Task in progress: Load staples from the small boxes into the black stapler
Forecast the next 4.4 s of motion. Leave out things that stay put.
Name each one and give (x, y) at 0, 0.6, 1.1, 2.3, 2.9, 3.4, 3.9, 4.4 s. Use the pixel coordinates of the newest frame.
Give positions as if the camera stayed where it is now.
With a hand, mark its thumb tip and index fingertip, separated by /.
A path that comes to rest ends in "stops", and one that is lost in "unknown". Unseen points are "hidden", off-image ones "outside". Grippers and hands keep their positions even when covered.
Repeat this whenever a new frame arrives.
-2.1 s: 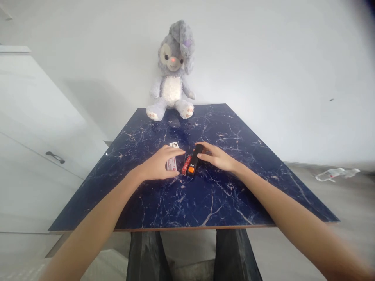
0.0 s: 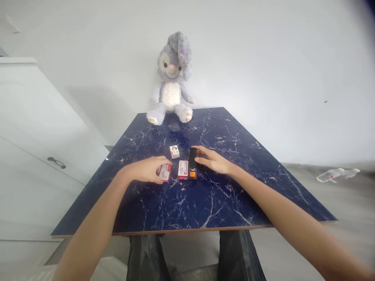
black stapler with orange tip: (193, 163) (193, 163) (192, 163) (193, 163) (201, 159) (238, 136) (242, 137) (242, 137)
red and white staple box: (165, 172) (184, 166) (183, 166) (183, 166) (192, 163) (231, 138) stops
red and white staple box: (183, 169) (183, 169) (183, 169) (183, 169) (194, 169) (232, 143) stops
small white patterned box: (175, 151) (175, 151) (175, 151) (184, 154) (190, 151) (229, 131) stops
left hand: (164, 182)/(173, 166) (185, 177)/(189, 159) (184, 178)/(189, 157) (181, 182)/(180, 147) (195, 175)/(187, 146) (235, 149)/(225, 131) (235, 229)/(229, 215) (235, 248)/(226, 245)
right hand: (197, 159)/(191, 148) (196, 159)/(191, 148) (197, 159)/(191, 148) (196, 158)/(193, 149) (198, 154)/(201, 154) (238, 132)/(238, 133) (186, 186)/(185, 187) (181, 213)/(180, 208)

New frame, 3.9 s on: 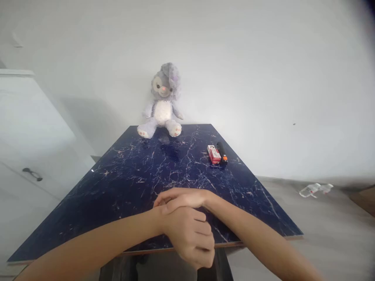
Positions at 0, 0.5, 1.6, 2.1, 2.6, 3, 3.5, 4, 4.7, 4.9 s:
black stapler with orange tip: (222, 153) (222, 153) (222, 153) (222, 153) (222, 153) (221, 152) (189, 151) (135, 159) (141, 162) (141, 162)
red and white staple box: (215, 155) (215, 155) (215, 155) (215, 155) (215, 155) (215, 155) (182, 154) (126, 159) stops
red and white staple box: (216, 161) (216, 161) (216, 161) (216, 161) (216, 161) (216, 161) (181, 161) hidden hidden hidden
small white patterned box: (211, 148) (211, 148) (211, 148) (211, 148) (211, 148) (211, 148) (180, 148) (135, 152) (140, 152) (140, 152)
left hand: (210, 246)/(206, 232) (208, 268)/(201, 265) (214, 254)/(211, 260) (211, 264)/(212, 268) (208, 257)/(208, 260) (144, 162)/(147, 163) (142, 161)/(145, 159) (126, 158)/(126, 155) (128, 164)/(128, 156) (128, 164)/(128, 157)
right hand: (164, 202)/(164, 203) (156, 231)/(156, 226) (164, 231)/(165, 233) (161, 221)/(155, 221) (162, 214)/(164, 215) (221, 145)/(224, 145) (189, 149)/(190, 156) (142, 151)/(143, 151) (158, 160)/(152, 156) (159, 160)/(153, 154)

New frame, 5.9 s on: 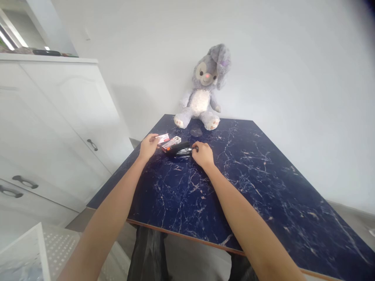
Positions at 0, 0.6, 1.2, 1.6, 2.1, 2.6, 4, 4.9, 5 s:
red and white staple box: (162, 139) (166, 136) (201, 154) (212, 153) (209, 153) (206, 151) (205, 155) (206, 156) (207, 157)
silver strip of staples: hidden hidden hidden hidden hidden (215, 146) (206, 153) stops
left hand: (160, 139)/(159, 136) (163, 137)/(162, 133) (188, 152)/(188, 148) stops
right hand: (196, 150)/(192, 148) (199, 141)/(199, 140) (208, 150)/(205, 149) (206, 151)/(203, 152) (206, 151)/(203, 152) (214, 147)/(212, 144) (206, 157)/(203, 151) stops

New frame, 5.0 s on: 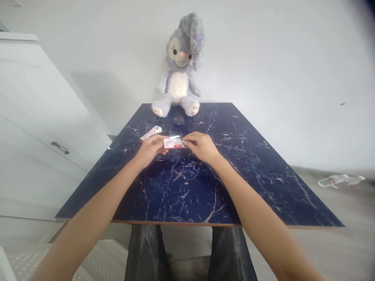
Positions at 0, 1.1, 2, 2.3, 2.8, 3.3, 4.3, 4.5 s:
left hand: (166, 142)/(168, 139) (173, 144)/(170, 141) (172, 146)/(170, 143) (171, 145)/(169, 143) (169, 142)/(168, 141) (175, 148)/(172, 138) stops
right hand: (186, 143)/(181, 141) (188, 143)/(188, 139) (186, 142)/(185, 139) (187, 140)/(186, 138) (187, 140)/(186, 139) (183, 140)/(178, 140) (182, 143)/(177, 139) (184, 137)/(183, 133)

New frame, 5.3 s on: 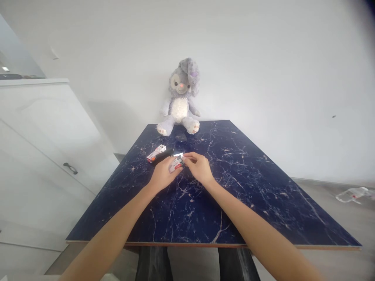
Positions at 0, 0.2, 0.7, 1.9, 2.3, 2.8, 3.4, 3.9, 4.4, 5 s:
left hand: (181, 168)/(180, 159) (180, 167)/(180, 158) (178, 164)/(180, 155) (180, 169)/(181, 156) (179, 164)/(180, 155) (180, 162)/(178, 156) (182, 164)/(179, 158) (181, 165)/(177, 154) (181, 165)/(177, 151) (185, 179)/(181, 155)
right hand: (184, 157)/(183, 157) (182, 159)/(180, 159) (188, 155)/(188, 155) (183, 160)/(185, 158) (183, 159)/(183, 158) (183, 160)/(181, 159) (183, 160)/(182, 161) (183, 160)/(180, 160) (184, 160)/(179, 153) (180, 168)/(179, 160)

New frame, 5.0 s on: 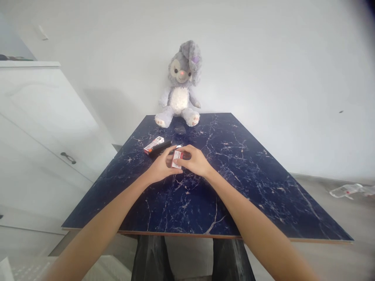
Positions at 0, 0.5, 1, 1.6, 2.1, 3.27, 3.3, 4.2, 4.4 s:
red and white staple box: (177, 158) (172, 150) (177, 150) (167, 146) (145, 148) hidden hidden (153, 150) (154, 148)
left hand: (182, 171)/(178, 147) (176, 153)/(174, 145) (174, 150)/(179, 147) (164, 145)/(164, 139) (149, 148)/(147, 146) (160, 156)/(159, 145) (161, 156)/(159, 145) (157, 150)/(159, 152) (158, 153)/(162, 154)
right hand: (177, 160)/(176, 152) (176, 157)/(175, 146) (178, 154)/(177, 148) (181, 148)/(180, 146) (181, 151)/(182, 142) (176, 155)/(176, 138) (177, 154)/(177, 138) (180, 152)/(178, 142) (181, 151)/(179, 141)

